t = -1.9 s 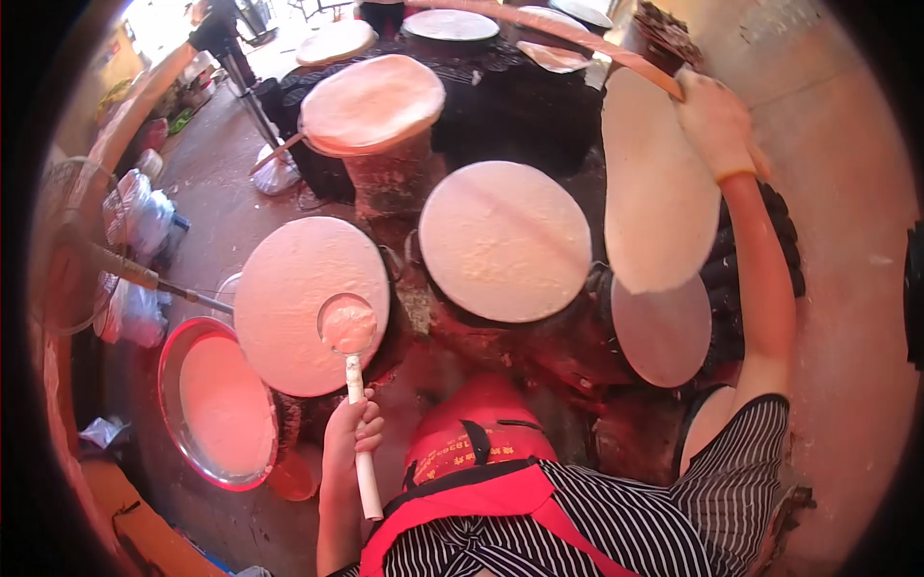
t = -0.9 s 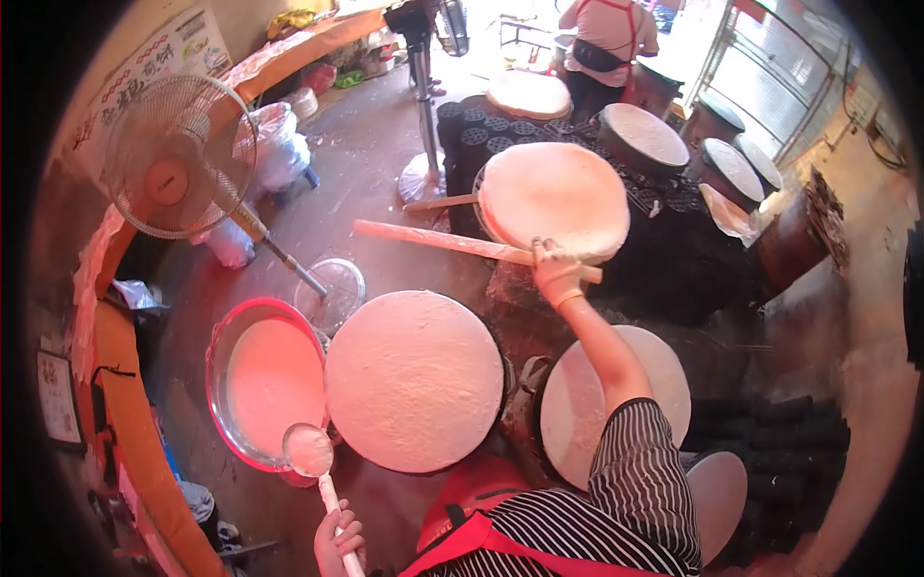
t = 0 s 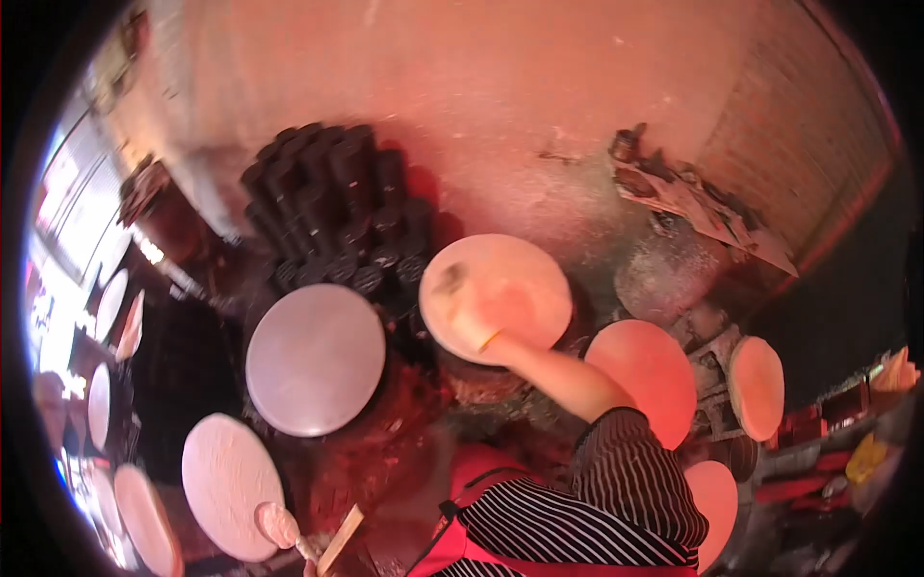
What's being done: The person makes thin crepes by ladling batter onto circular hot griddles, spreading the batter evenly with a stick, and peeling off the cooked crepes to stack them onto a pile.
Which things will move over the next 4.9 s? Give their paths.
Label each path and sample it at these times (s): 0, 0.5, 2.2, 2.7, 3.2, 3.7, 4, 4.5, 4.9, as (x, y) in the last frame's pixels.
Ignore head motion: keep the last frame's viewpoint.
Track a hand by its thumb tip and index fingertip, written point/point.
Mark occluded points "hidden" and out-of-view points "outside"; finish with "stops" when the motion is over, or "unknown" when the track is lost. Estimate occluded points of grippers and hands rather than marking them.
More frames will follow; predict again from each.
metal ladle with white handle: (300, 545) (308, 396) (209, 468) (271, 471) (403, 466) outside outside outside hidden
long flat wooden spreading stick: (326, 557) (307, 433) (212, 494) (274, 498) (409, 494) outside outside outside hidden
dark greasy wiping rag: (664, 224) (627, 191) (249, 417) (286, 274) (615, 181) hidden hidden hidden hidden
left hand: (301, 542)/(314, 530) (305, 414)/(322, 396) (214, 473)/(220, 469) (275, 476)/(284, 470) (400, 489)/(411, 473) outside outside outside unknown
right hand: (466, 280)/(468, 283) (636, 188)/(629, 187) (283, 388)/(292, 415) (358, 251)/(350, 253) (615, 175)/(609, 174) outside outside outside outside

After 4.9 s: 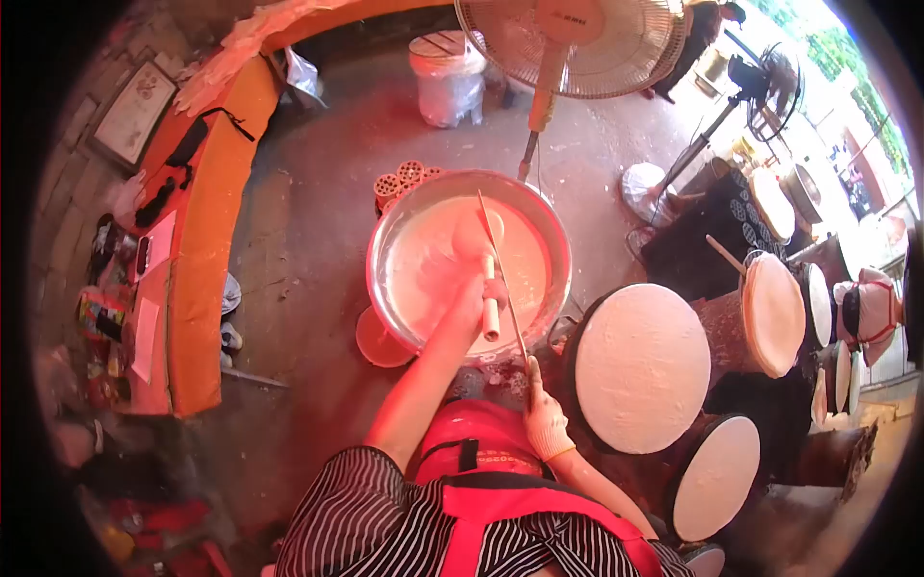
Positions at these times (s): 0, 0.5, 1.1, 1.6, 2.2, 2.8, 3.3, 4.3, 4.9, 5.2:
metal ladle with white handle: (488, 265) (448, 156) (626, 576) outside outside outside outside outside outside outside
long flat wooden spreading stick: (508, 296) (674, 268) outside outside outside outside outside outside outside outside
left hand: (492, 266)/(496, 266) (460, 144)/(463, 177) (622, 574)/outside outside outside outside outside outside outside outside
right hand: (529, 397)/(539, 357) (632, 416)/(667, 386) outside outside outside outside outside outside stops

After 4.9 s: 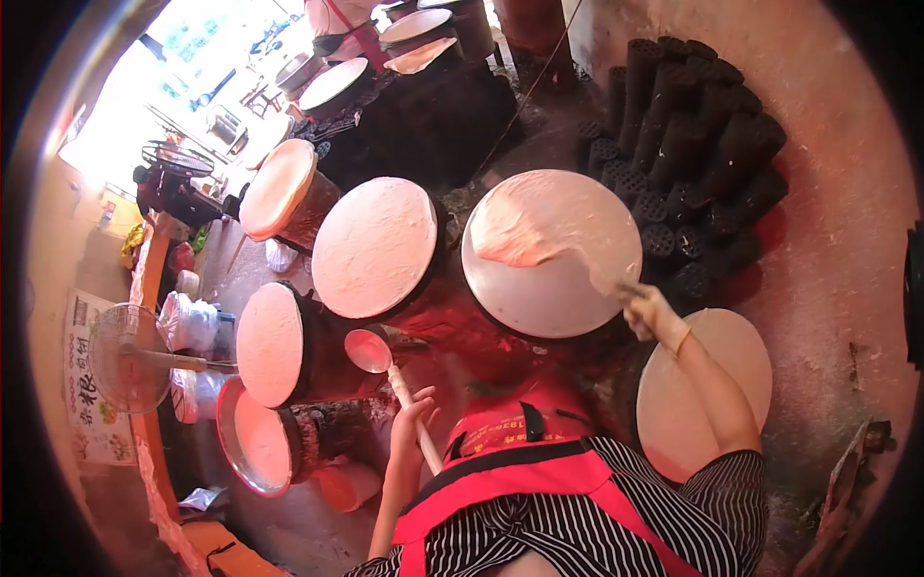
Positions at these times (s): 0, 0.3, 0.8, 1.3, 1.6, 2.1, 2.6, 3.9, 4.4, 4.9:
metal ladle with white handle: (399, 387) (403, 392) (418, 384) (363, 379) (315, 407) (321, 410) (363, 417) (431, 405) (477, 337) (399, 376)
long flat wooden spreading stick: (585, 265) (554, 258) (612, 300) (543, 352) (439, 241) (485, 340) (527, 352) (590, 304) (566, 353) (541, 359)
left hand: (427, 399)/(430, 386) (431, 407)/(433, 395) (439, 400)/(444, 390) (373, 402)/(383, 395) (328, 426)/(336, 418) (332, 435)/(341, 426) (375, 442)/(384, 433) (435, 417)/(438, 419) (489, 343)/(485, 348) (403, 375)/(407, 377)
right hand: (619, 288)/(611, 275) (620, 288)/(608, 279) (632, 331)/(624, 320) (517, 397)/(515, 379) (431, 257)/(433, 256) (477, 341)/(480, 337) (517, 382)/(518, 373) (581, 344)/(591, 330) (557, 394)/(567, 377) (534, 398)/(546, 380)

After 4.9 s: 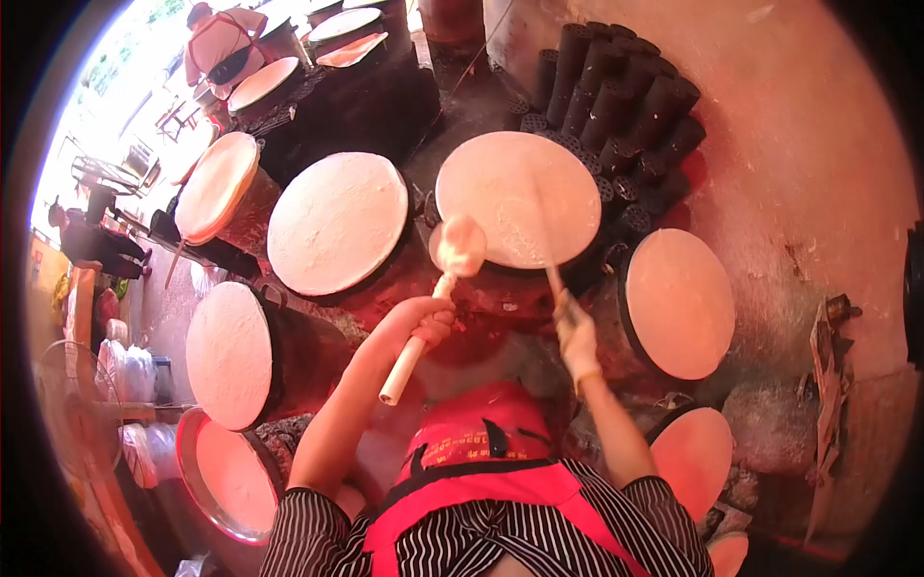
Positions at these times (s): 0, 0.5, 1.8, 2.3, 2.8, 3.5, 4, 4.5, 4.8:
metal ladle with white handle: (439, 296) (306, 386) (203, 362) (141, 338) (137, 312) (323, 184) (296, 164) (256, 299) (235, 352)
long flat wooden spreading stick: (553, 271) (423, 295) (156, 171) (221, 122) (233, 145) (387, 183) (392, 205) (361, 206) (326, 208)
thin round crepe: (338, 224) (338, 224) (250, 148) (206, 181) (216, 184) stops
left hand: (445, 292)/(448, 295) (315, 384)/(314, 388) (202, 369)/(208, 360) (142, 341)/(148, 336) (140, 313)/(144, 312) (325, 193)/(320, 192) (295, 180)/(291, 172) (265, 299)/(266, 305) (249, 351)/(250, 364)
right hand: (556, 309)/(560, 293) (449, 368)/(459, 341) (174, 144)/(178, 138) (212, 148)/(216, 153) (227, 159)/(231, 167) (421, 213)/(419, 201) (408, 248)/(410, 228) (359, 231)/(366, 217) (323, 223)/(330, 211)

